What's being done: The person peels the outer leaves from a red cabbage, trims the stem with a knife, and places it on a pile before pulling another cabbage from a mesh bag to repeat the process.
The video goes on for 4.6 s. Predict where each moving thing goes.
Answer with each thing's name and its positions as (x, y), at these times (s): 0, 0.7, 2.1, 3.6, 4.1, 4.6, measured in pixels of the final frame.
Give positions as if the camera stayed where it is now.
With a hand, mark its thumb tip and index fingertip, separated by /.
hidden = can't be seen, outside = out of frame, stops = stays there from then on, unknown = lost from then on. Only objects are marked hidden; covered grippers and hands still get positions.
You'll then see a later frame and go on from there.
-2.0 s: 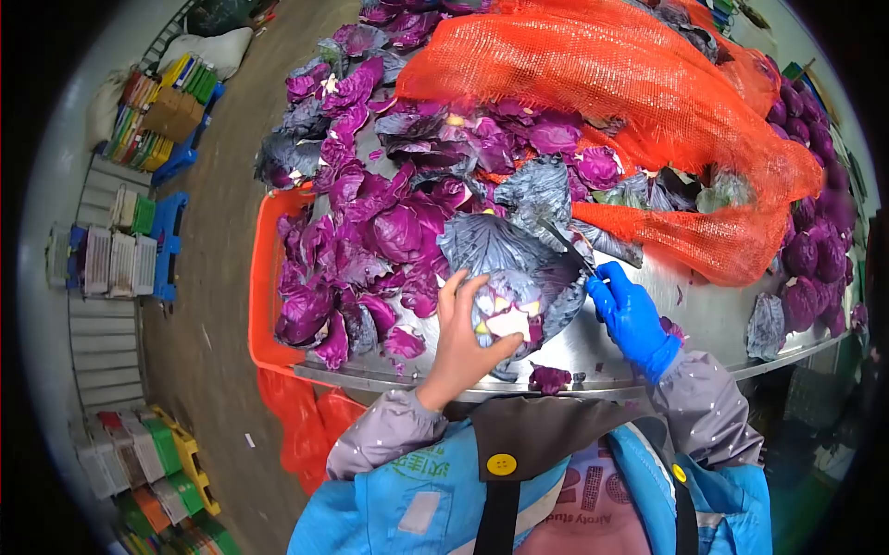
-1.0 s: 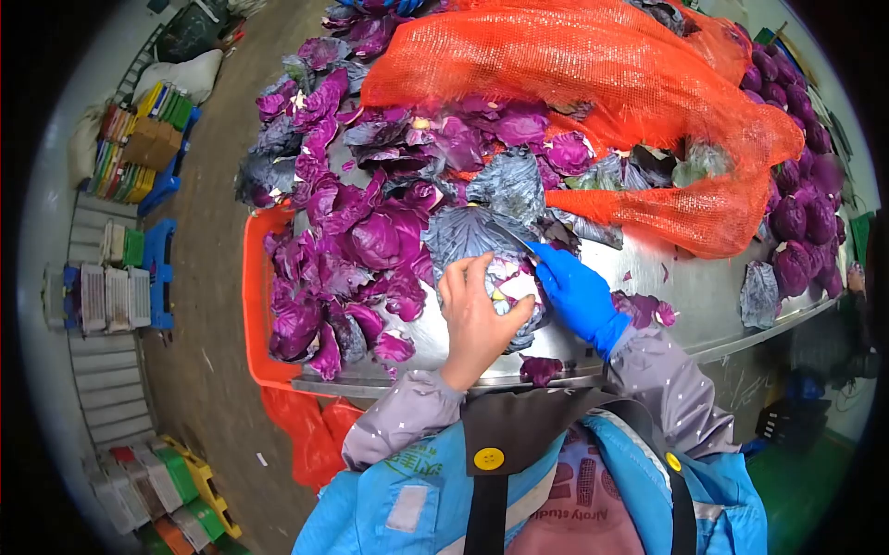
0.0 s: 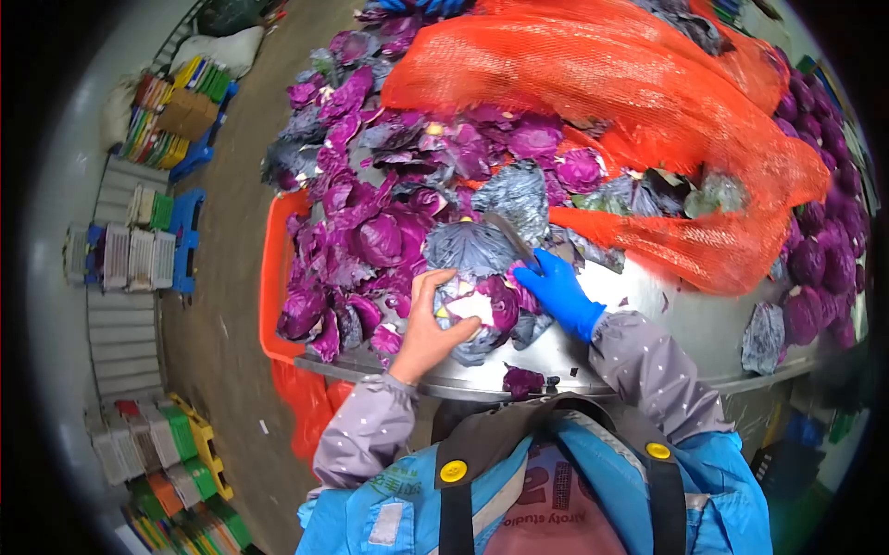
red cabbage head: (474, 311) (461, 315) (529, 320) (523, 318) (522, 316) (531, 306)
curved knife: (525, 251) (538, 268) (545, 262) (580, 286) (602, 236) (574, 270)
left hand: (475, 320)/(451, 275) (485, 332)/(424, 291) (545, 340)/(512, 285) (536, 336)/(502, 283) (520, 334)/(500, 274) (531, 323)/(506, 263)
right hand: (518, 267)/(522, 261) (536, 289)/(545, 269) (539, 276)/(548, 259) (561, 312)/(573, 297) (595, 258)/(598, 247) (575, 285)/(569, 277)

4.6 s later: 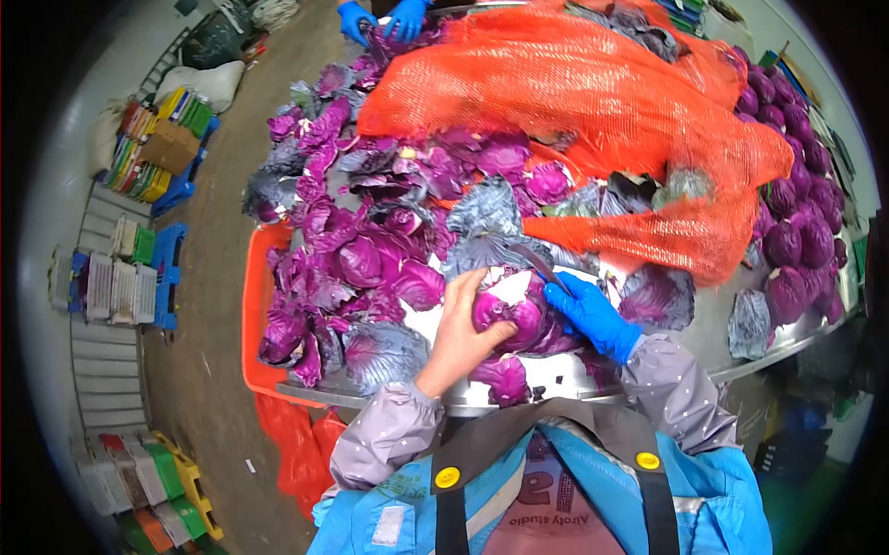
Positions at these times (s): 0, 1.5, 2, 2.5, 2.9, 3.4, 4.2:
red cabbage head: (508, 311) (520, 301) (484, 307) (524, 304) (543, 296) (547, 312) (538, 304)
curved knife: (549, 275) (521, 234) (550, 223) (546, 279) (539, 249) (547, 251) (560, 255)
left hand: (510, 328)/(480, 271) (548, 314)/(508, 264) (495, 341)/(442, 284) (543, 323)/(503, 271) (561, 313)/(531, 261) (557, 333)/(539, 285) (554, 331)/(518, 283)
right hand: (550, 288)/(545, 284) (530, 249)/(530, 240) (539, 256)/(545, 226) (565, 311)/(555, 275) (567, 281)/(547, 240) (561, 249)/(559, 240) (561, 293)/(567, 245)

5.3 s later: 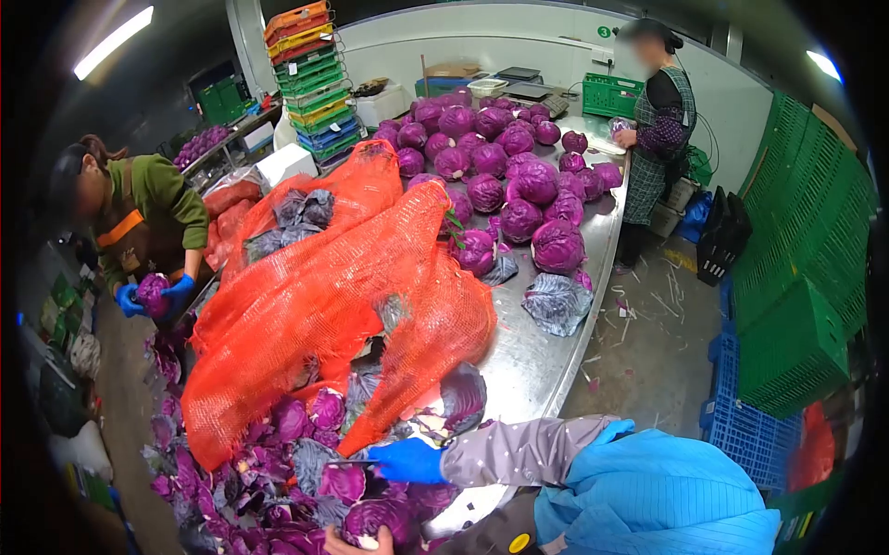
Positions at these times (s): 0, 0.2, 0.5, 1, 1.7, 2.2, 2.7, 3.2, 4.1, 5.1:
red cabbage head: (378, 526) (382, 529) (369, 534) (374, 534) (377, 529) (386, 544) (389, 547) (373, 535) stops
curved knife: (364, 462) (359, 475) (355, 480) (349, 488) (361, 490) (348, 489) (347, 475) (323, 452) (372, 498) (364, 510)
left hand: (383, 527)/(330, 525) (388, 531)/(345, 521) (387, 536)/(342, 523) (386, 540)/(343, 530) (397, 527)/(351, 522) (409, 548)/(356, 543) (392, 551)/(356, 541) (370, 537)/(346, 530) (380, 546)/(348, 538) (379, 547)/(349, 541)
right hand: (377, 479)/(364, 464) (380, 510)/(350, 463) (372, 522)/(358, 495) (356, 513)/(347, 490) (366, 501)/(363, 483) (362, 515)/(355, 485) (362, 495)/(351, 476) (341, 496)/(321, 451) (393, 529)/(392, 504) (384, 524)/(384, 508)

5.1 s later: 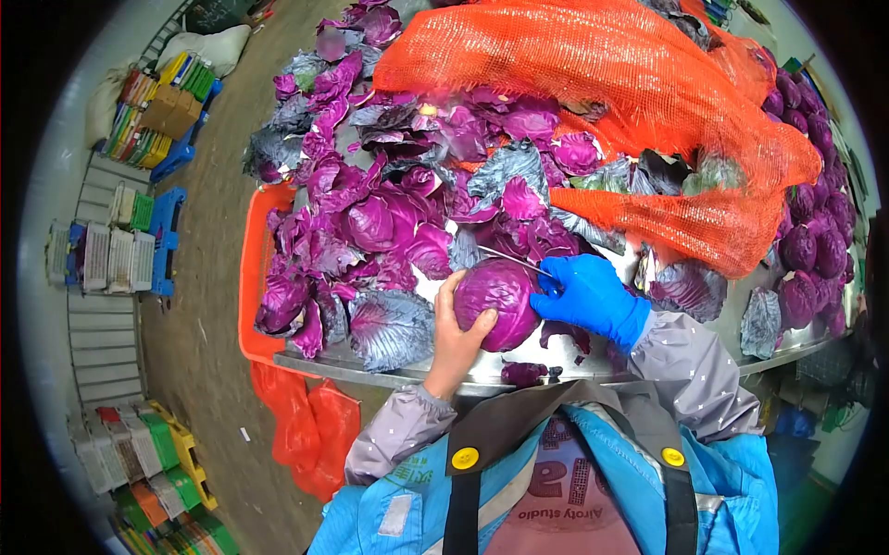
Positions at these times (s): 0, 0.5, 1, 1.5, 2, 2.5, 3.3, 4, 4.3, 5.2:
red cabbage head: (497, 304) (512, 319) (474, 296) (459, 292) (476, 275) (478, 274) (493, 317) (469, 299) (449, 259) (802, 269)
curved knife: (532, 268) (535, 244) (515, 233) (639, 173) (497, 279) (521, 255) (529, 227) (687, 229) (653, 278) (792, 318)
left hand: (493, 312)/(462, 274) (509, 341)/(479, 284) (482, 327)/(450, 257) (441, 297)/(423, 260) (482, 282)/(441, 254) (494, 288)/(430, 249) (414, 287)/(465, 272) (494, 315)/(478, 268) (500, 293)/(470, 248) (665, 349)/(675, 302)
right hand: (535, 301)/(549, 287) (535, 276)/(541, 251) (509, 259)/(514, 265) (602, 198)/(596, 204) (489, 307)/(514, 242) (513, 293)/(530, 246) (516, 295)/(506, 240) (646, 285)/(653, 284) (634, 345)/(651, 350) (818, 312)/(810, 279)

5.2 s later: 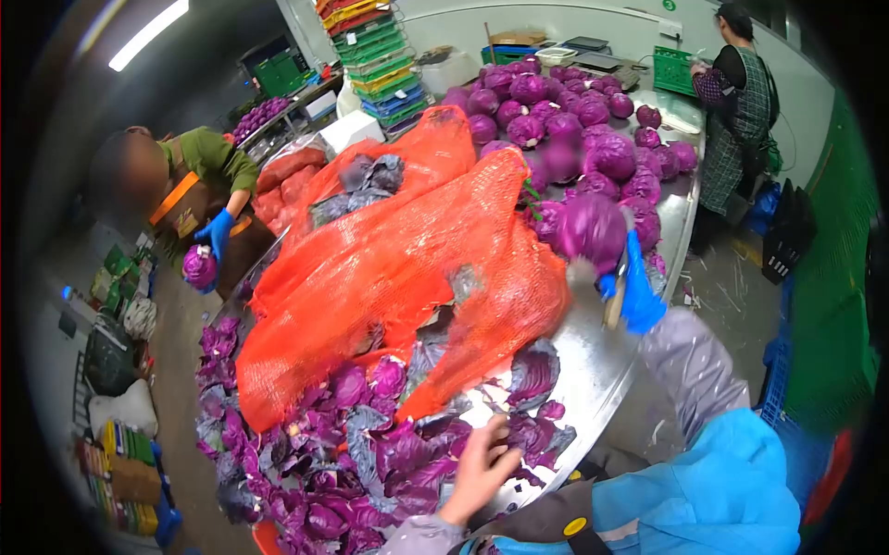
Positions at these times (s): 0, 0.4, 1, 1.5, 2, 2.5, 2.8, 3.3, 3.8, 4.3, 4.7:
red cabbage head: (590, 233) (585, 195) (585, 195) hidden hidden hidden hidden hidden hidden hidden hidden
curved knife: (621, 275) hidden hidden hidden hidden hidden hidden (391, 426) (429, 447) (408, 451) (420, 440)
red cabbage head: hidden hidden hidden hidden (389, 341) (386, 326) (384, 350) (350, 477) (385, 507) (384, 480) (385, 474)
orange mesh bag: (410, 277) (410, 277) (389, 293) (431, 318) (403, 311) stops
heap of loose cabbage leaves: (368, 472) (377, 473) (319, 501) (278, 535) hidden hidden hidden hidden hidden hidden hidden
left hand: (521, 454)/(504, 417) (486, 463)/(482, 438) (378, 502)/(356, 485) (298, 525)/(275, 515) (361, 371)/(338, 357) (343, 329)/(351, 331) (346, 351)/(350, 352) (380, 509)/(317, 487) (415, 540)/(361, 507) (398, 497)/(338, 466) (400, 486)/(343, 459)
right hand: (633, 236)/(599, 233) (535, 221)/(533, 217) (454, 94)/(457, 108) (662, 193)/(664, 194) (426, 331)/(427, 316) (364, 295)/(367, 290) (378, 333)/(392, 311) (380, 447)/(389, 438) (436, 475)/(429, 451) (450, 475)/(419, 460) (433, 442)/(430, 437)

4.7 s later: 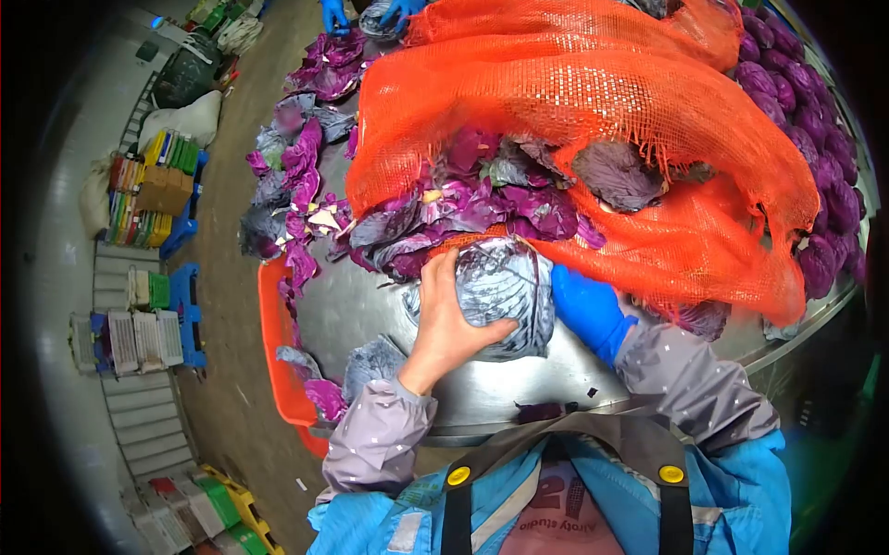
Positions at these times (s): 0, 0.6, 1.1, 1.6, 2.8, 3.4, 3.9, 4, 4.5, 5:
curved knife: (557, 280) (565, 269) (556, 229) (546, 186) (535, 272) (461, 299) (477, 239) (486, 239) (555, 273) (453, 271)
red cabbage head: (497, 298) (519, 320) (467, 326) (466, 347) (452, 353) (467, 342) (486, 346) (487, 361) (464, 352) (471, 331)
cabbage stem end with leaves: hidden (554, 255) (521, 283) (520, 190) stops
left hand: (504, 323)/(453, 248) (560, 347)/(499, 288) (488, 328)/(438, 291) (461, 382)/(420, 326) (451, 371)/(403, 327) (486, 345)/(423, 307) (497, 363)/(448, 316) (498, 382)/(452, 333) (484, 372)/(411, 332) (493, 341)/(430, 309)
right hand: (558, 288)/(559, 280) (575, 294)/(581, 278) (560, 323)/(560, 304) (553, 208)/(559, 199) (537, 307)/(538, 289) (504, 314)/(467, 287) (484, 260)/(484, 238) (495, 260)/(499, 241) (557, 306)/(551, 276) (495, 274)/(460, 258)

